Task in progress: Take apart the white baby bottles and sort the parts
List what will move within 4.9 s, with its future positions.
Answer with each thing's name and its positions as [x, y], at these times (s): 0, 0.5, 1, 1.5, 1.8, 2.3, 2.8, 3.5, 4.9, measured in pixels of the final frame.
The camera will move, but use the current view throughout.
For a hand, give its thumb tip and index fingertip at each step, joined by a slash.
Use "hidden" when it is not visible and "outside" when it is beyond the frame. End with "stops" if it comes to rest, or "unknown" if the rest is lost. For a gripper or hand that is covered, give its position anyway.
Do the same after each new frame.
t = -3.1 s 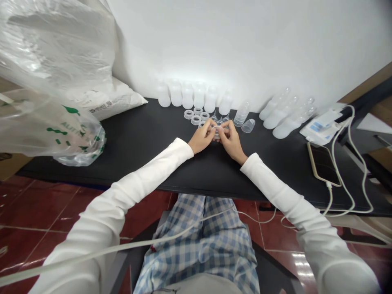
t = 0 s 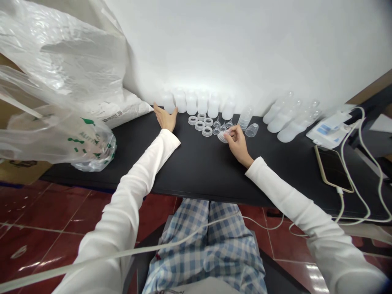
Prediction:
white baby bottle: [168, 102] [167, 102] [212, 131] [207, 132] [207, 134] [211, 132] [209, 133] [217, 136] [202, 131]
white screw ring: [223, 136] [223, 135] [228, 129] [223, 131] [222, 134] [228, 137] [224, 135] [233, 136] [217, 134]
clear bottle nipple: [229, 133] [229, 131] [234, 129] [230, 131] [229, 135] [232, 139] [231, 137] [237, 135] [224, 134]
clear bottle cap: [252, 130] [252, 130] [252, 130] [252, 130] [252, 130] [252, 130] [252, 130] hidden [226, 134]
left hand: [175, 110]/[156, 102] [173, 109]/[162, 103] [210, 139]/[209, 121] [210, 136]/[208, 126] [203, 117]/[202, 129] [214, 131]/[210, 125] [210, 126]/[207, 126] [216, 143]/[220, 133] [203, 119]/[199, 125]
right hand: [222, 132]/[229, 133] [223, 131]/[227, 131] [233, 127]/[231, 126] [225, 135]/[228, 128] [221, 143]/[227, 133] [232, 124]/[227, 145] [222, 138]/[223, 131] [238, 122]/[235, 131] [223, 140]/[221, 136]

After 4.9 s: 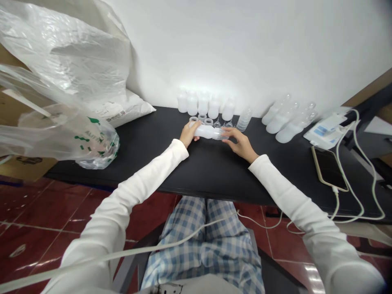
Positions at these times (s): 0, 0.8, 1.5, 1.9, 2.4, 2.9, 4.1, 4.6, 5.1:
white baby bottle: [203, 131] [213, 136] [210, 132] [220, 130] [266, 125] [269, 128] stops
white screw ring: [217, 134] [228, 139] [226, 136] [236, 123] hidden hidden hidden hidden hidden
clear bottle cap: [226, 134] [235, 140] [233, 136] [244, 118] [284, 107] [289, 113] [285, 114] stops
white screw ring: hidden hidden hidden hidden [209, 132] [207, 132] [214, 134] [220, 132] [218, 131]
left hand: [204, 120]/[200, 126] [219, 140]/[212, 129] [213, 134]/[207, 127] [219, 142]/[216, 125] [210, 139]/[212, 130] [207, 135]/[205, 128] [213, 125]/[212, 128] [219, 128]/[216, 128] [218, 134]/[214, 130]
right hand: [223, 140]/[221, 136] [232, 125]/[231, 144] [231, 124]/[233, 135] [225, 129]/[229, 121] [261, 119]/[283, 110] [267, 121]/[300, 111] [224, 136]/[219, 132] [220, 132]/[224, 128] [215, 134]/[219, 129]

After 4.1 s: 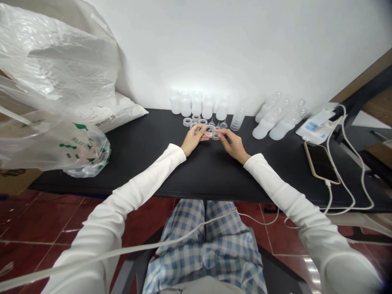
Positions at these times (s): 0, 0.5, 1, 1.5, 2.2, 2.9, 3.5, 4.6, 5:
left hand: [208, 125]/[206, 128] [213, 128]/[211, 128] [213, 134]/[209, 130] [210, 137]/[208, 131] [212, 131]/[207, 131] [214, 133]/[207, 133] stops
right hand: [219, 136]/[214, 132] [214, 132]/[218, 128] [210, 134]/[213, 129] stops

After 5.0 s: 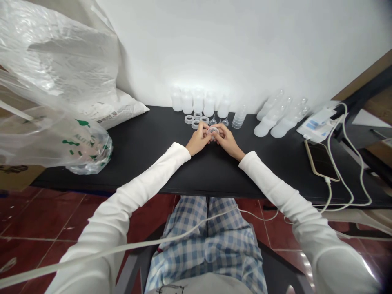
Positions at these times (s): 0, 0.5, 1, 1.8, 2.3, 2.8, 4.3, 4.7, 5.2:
white baby bottle: [177, 100] [177, 100] [175, 101] [206, 129] [203, 123] [202, 126] [205, 127] [206, 127] [207, 125]
white screw ring: [213, 131] [213, 133] [218, 129] [222, 124] [220, 126] [216, 132] [219, 132] [220, 130] [222, 125]
clear bottle nipple: [213, 133] [219, 129] [223, 126] [229, 125] [226, 127] [222, 133] [226, 134] [225, 131] [228, 124]
left hand: [215, 133]/[207, 131] [203, 131]/[202, 123] [181, 110]/[170, 100] [200, 135]/[197, 119] [199, 118]/[190, 121] [201, 121]/[192, 121] [207, 130]/[199, 122] [209, 136]/[200, 120] [210, 135]/[199, 120]
right hand: [211, 132]/[212, 128] [214, 129]/[216, 130] [220, 125]/[223, 128] [228, 122]/[226, 121] [221, 129]/[223, 125] [218, 132]/[218, 127] [216, 139]/[216, 125] [221, 127]/[219, 135] [229, 121]/[225, 128]

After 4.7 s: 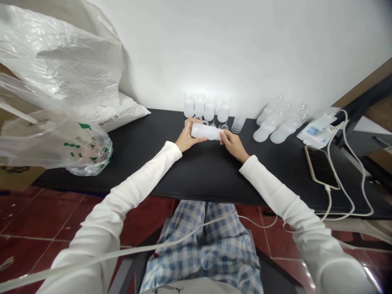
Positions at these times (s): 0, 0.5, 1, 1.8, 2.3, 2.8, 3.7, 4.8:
white screw ring: [219, 135] [221, 129] [216, 129] [216, 129] [216, 128] [217, 131] hidden [226, 131]
clear bottle nipple: [224, 136] [227, 129] [223, 128] [224, 129] [224, 128] [224, 131] hidden hidden
clear bottle cap: [240, 118] [240, 118] [239, 118] [251, 121] [259, 122] [228, 132] [226, 137] [234, 130]
left hand: [208, 140]/[200, 124] [209, 139]/[198, 124] [201, 125]/[194, 125] stops
right hand: [219, 132]/[218, 140] [227, 126]/[224, 132] [233, 122]/[235, 112] unknown

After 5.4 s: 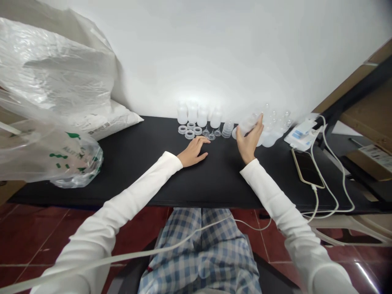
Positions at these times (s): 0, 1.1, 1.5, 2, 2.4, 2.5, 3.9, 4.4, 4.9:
white screw ring: [190, 135] [192, 139] [199, 140] [198, 140] [202, 140] [203, 140] [205, 141] stops
clear bottle nipple: [212, 136] [212, 136] [207, 139] [205, 143] [205, 141] [205, 141] [205, 143] stops
left hand: [207, 153]/[210, 143] [194, 143]/[193, 140] [196, 134]/[195, 136] [196, 133]/[195, 137] [205, 135]/[204, 137] [205, 134]/[204, 137] [206, 146]/[203, 139] [208, 141]/[204, 140] [207, 140]/[203, 141]
right hand: [237, 126]/[259, 111] [209, 143]/[202, 138] [207, 144]/[205, 139] [203, 144]/[202, 141] [204, 142]/[202, 141] [205, 140]/[204, 140] [205, 142]/[207, 139] stops

